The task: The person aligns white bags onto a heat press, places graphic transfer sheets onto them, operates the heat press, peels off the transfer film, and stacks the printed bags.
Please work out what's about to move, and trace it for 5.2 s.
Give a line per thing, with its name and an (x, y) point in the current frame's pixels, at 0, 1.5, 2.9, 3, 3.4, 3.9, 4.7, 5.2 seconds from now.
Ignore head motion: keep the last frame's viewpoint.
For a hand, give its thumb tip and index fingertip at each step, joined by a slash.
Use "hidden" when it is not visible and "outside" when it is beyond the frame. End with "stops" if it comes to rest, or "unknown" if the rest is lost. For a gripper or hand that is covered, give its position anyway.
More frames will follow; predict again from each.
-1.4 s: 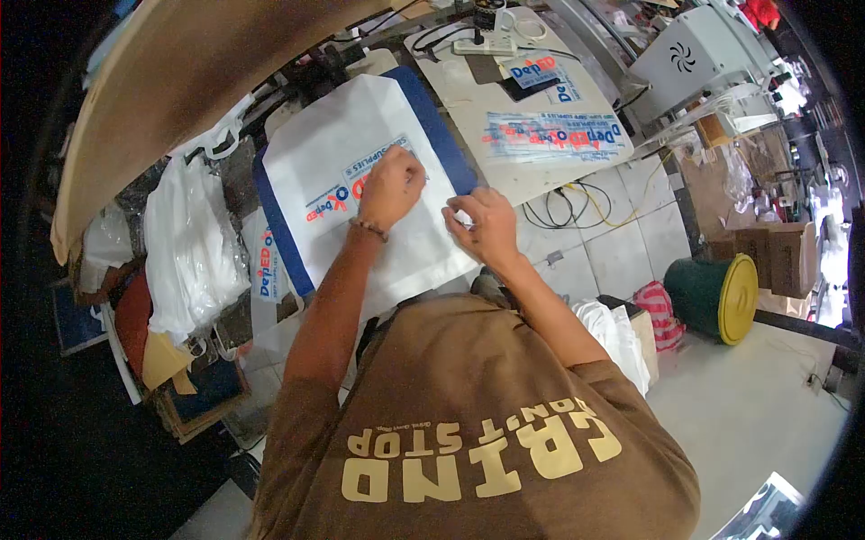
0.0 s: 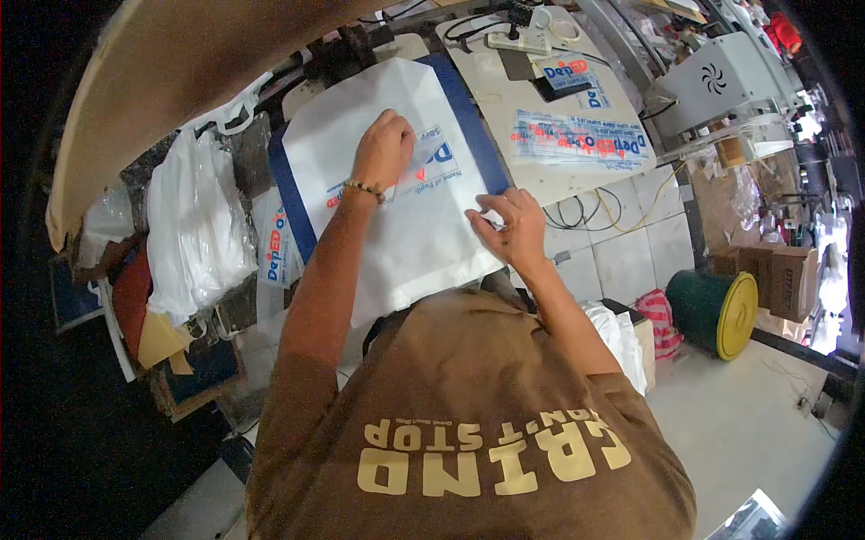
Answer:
white tote bag: (385, 196) (385, 196) (385, 196) (385, 196) (387, 203) (622, 337) (634, 398) (646, 374)
white tote bag: (185, 229) (185, 229) (185, 229) (185, 229) hidden hidden (563, 164) (245, 252)
crumpled white rag: (489, 219) hidden (485, 201) (482, 198) (454, 209) (593, 398) (552, 395) (537, 407)
clear transfer film: (385, 165) (360, 163) (255, 241) (268, 317) hidden hidden hidden hidden
left hand: (407, 131)/(406, 133) (372, 106)/(370, 107) (249, 281)/(252, 287) (272, 340)/(280, 344) (320, 340)/(334, 339) (520, 333)/(523, 315) (576, 361)/(570, 354) (543, 154)/(526, 148)

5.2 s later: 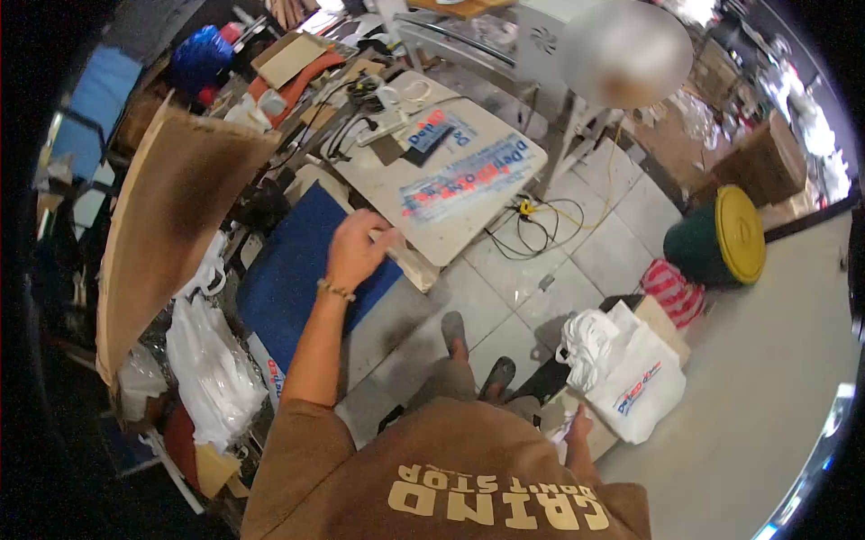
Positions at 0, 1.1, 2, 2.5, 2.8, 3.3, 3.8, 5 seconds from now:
white tote bag: (214, 371) (199, 374) (208, 366) (163, 406) (191, 415) (249, 391) (260, 394) (281, 333)
crumpled white rag: (562, 432) (434, 271) (421, 286) (456, 134) (445, 117) (454, 123) (465, 232) (395, 368)
left hand: (386, 230)/(374, 232) (222, 389)/(208, 395) (197, 401)/(192, 404) (146, 408)/(144, 412) (166, 443)/(166, 444) (199, 423)/(185, 415) (205, 452)/(182, 422) (273, 336)/(260, 326)
right hand: (581, 398)/(576, 407) (403, 276)/(417, 271) (386, 280)/(409, 284) (443, 142)/(454, 138) (437, 120)/(448, 113) (449, 125)/(452, 118) (427, 228)/(431, 230) (382, 352)/(366, 332)

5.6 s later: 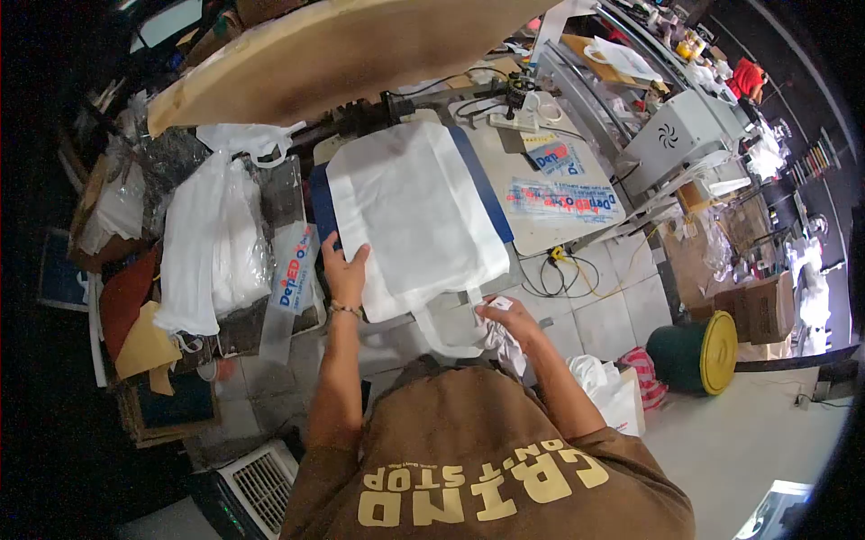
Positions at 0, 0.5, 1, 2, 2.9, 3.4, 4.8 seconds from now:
crumpled white rag: (501, 335) (501, 325) (495, 270) (553, 217) (555, 213) (593, 218) (610, 214)
left hand: (363, 244)/(335, 228) (385, 300)/(353, 279) (392, 294)/(368, 276) (435, 254)/(421, 223) (434, 252)/(419, 223) (434, 255)/(414, 224) (440, 260)/(412, 229)
right hand: (481, 306)/(479, 302) (481, 308)/(491, 303) (483, 272)/(495, 245) (544, 218)/(558, 200) (547, 212)/(557, 206) (582, 212)/(593, 208) (604, 208)/(615, 207)

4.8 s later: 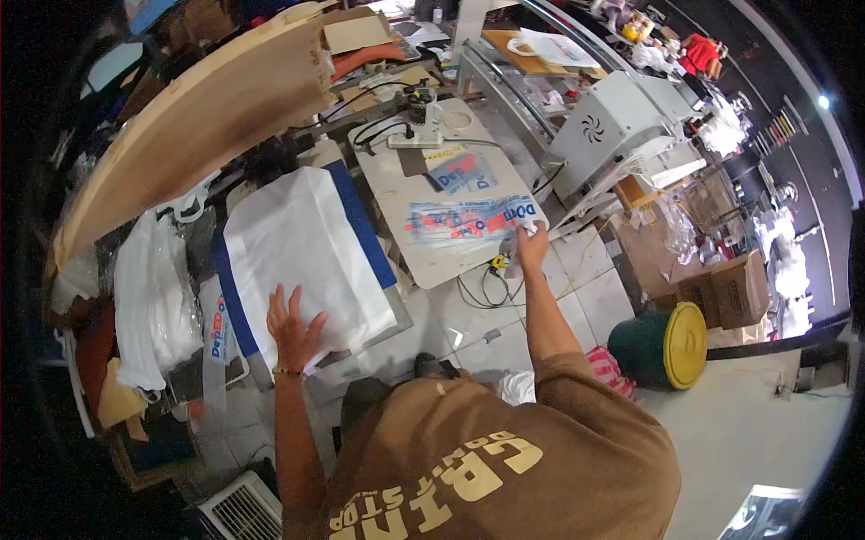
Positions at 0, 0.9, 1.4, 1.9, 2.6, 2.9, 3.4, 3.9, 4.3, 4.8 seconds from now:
crumpled white rag: (527, 228) (369, 296) (345, 282) (349, 282) (349, 306) (361, 343) (390, 421) (287, 418) (315, 386) (302, 386)
DepEd logo transfer sheet: (476, 220) (296, 273) (297, 263) (298, 262) (291, 261) (291, 261) (291, 261) hidden hidden hidden
heat press lid with handle: (196, 128) (196, 128) (196, 128) (196, 128) (196, 128) (212, 151) (240, 185) (282, 283) (290, 279) (289, 281)
left hand: (325, 312)/(296, 284) (275, 299)/(253, 286) (283, 288)/(263, 269) (294, 287)/(283, 267) (72, 272)/(64, 259) unknown
right hand: (519, 223)/(533, 218) (348, 266)/(363, 251) (346, 286)/(338, 257) (349, 287)/(339, 256) (343, 308)/(344, 288) unknown

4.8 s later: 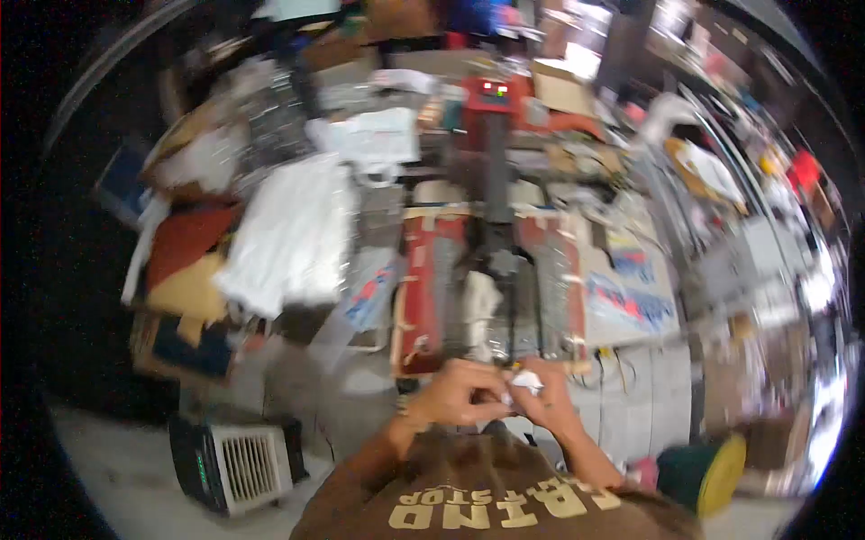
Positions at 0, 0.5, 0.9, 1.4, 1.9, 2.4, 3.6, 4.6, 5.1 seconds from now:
crumpled white rag: (524, 383) (499, 383) (481, 437) hidden hidden hidden (488, 398) (671, 233) hidden
heat press lid with handle: (489, 290) (476, 280) (478, 285) (487, 283) (482, 284) (477, 286) (466, 281) (503, 296) (511, 207)
left hand: (502, 408)/(500, 395) (416, 304)/(411, 303) (396, 332)/(399, 327) (368, 318)/(367, 317) (357, 331)/(356, 332) (356, 330)/(354, 329) (500, 295)/(478, 259) (434, 205)/(434, 201) unknown
right hand: (511, 377)/(525, 379) (484, 376)/(507, 373) (516, 361)/(529, 395) (529, 366)/(545, 365) (515, 369)/(540, 364) (509, 367)/(535, 363) (474, 420)/(484, 377) (531, 365)/(590, 250) unknown

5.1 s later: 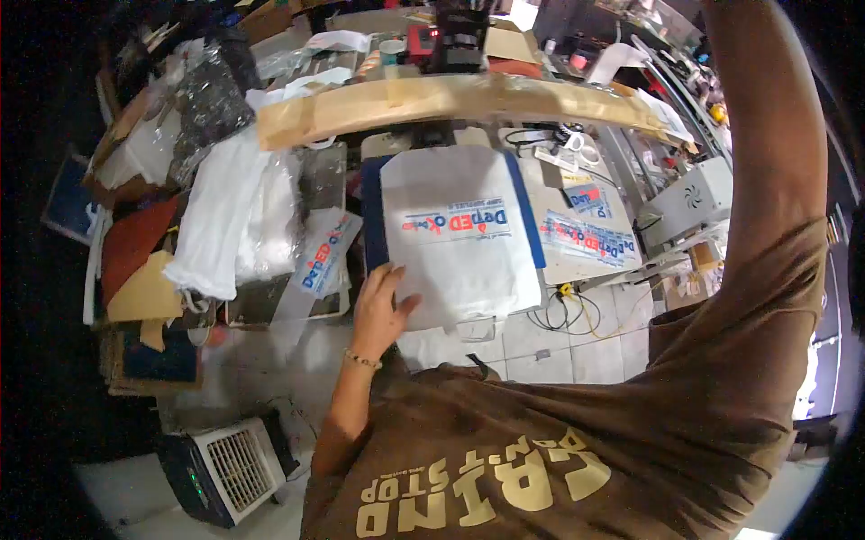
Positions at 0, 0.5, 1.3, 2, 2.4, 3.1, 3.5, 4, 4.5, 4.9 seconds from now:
white tote bag: (457, 236) (457, 236) (454, 235) (439, 223) stops
crumpled white rag: hidden hidden (530, 296) (456, 277) (433, 290) (408, 288) (407, 286) (409, 290) (433, 307) (428, 301)
heat press lid with handle: (469, 140) (466, 70) (385, 72) stops

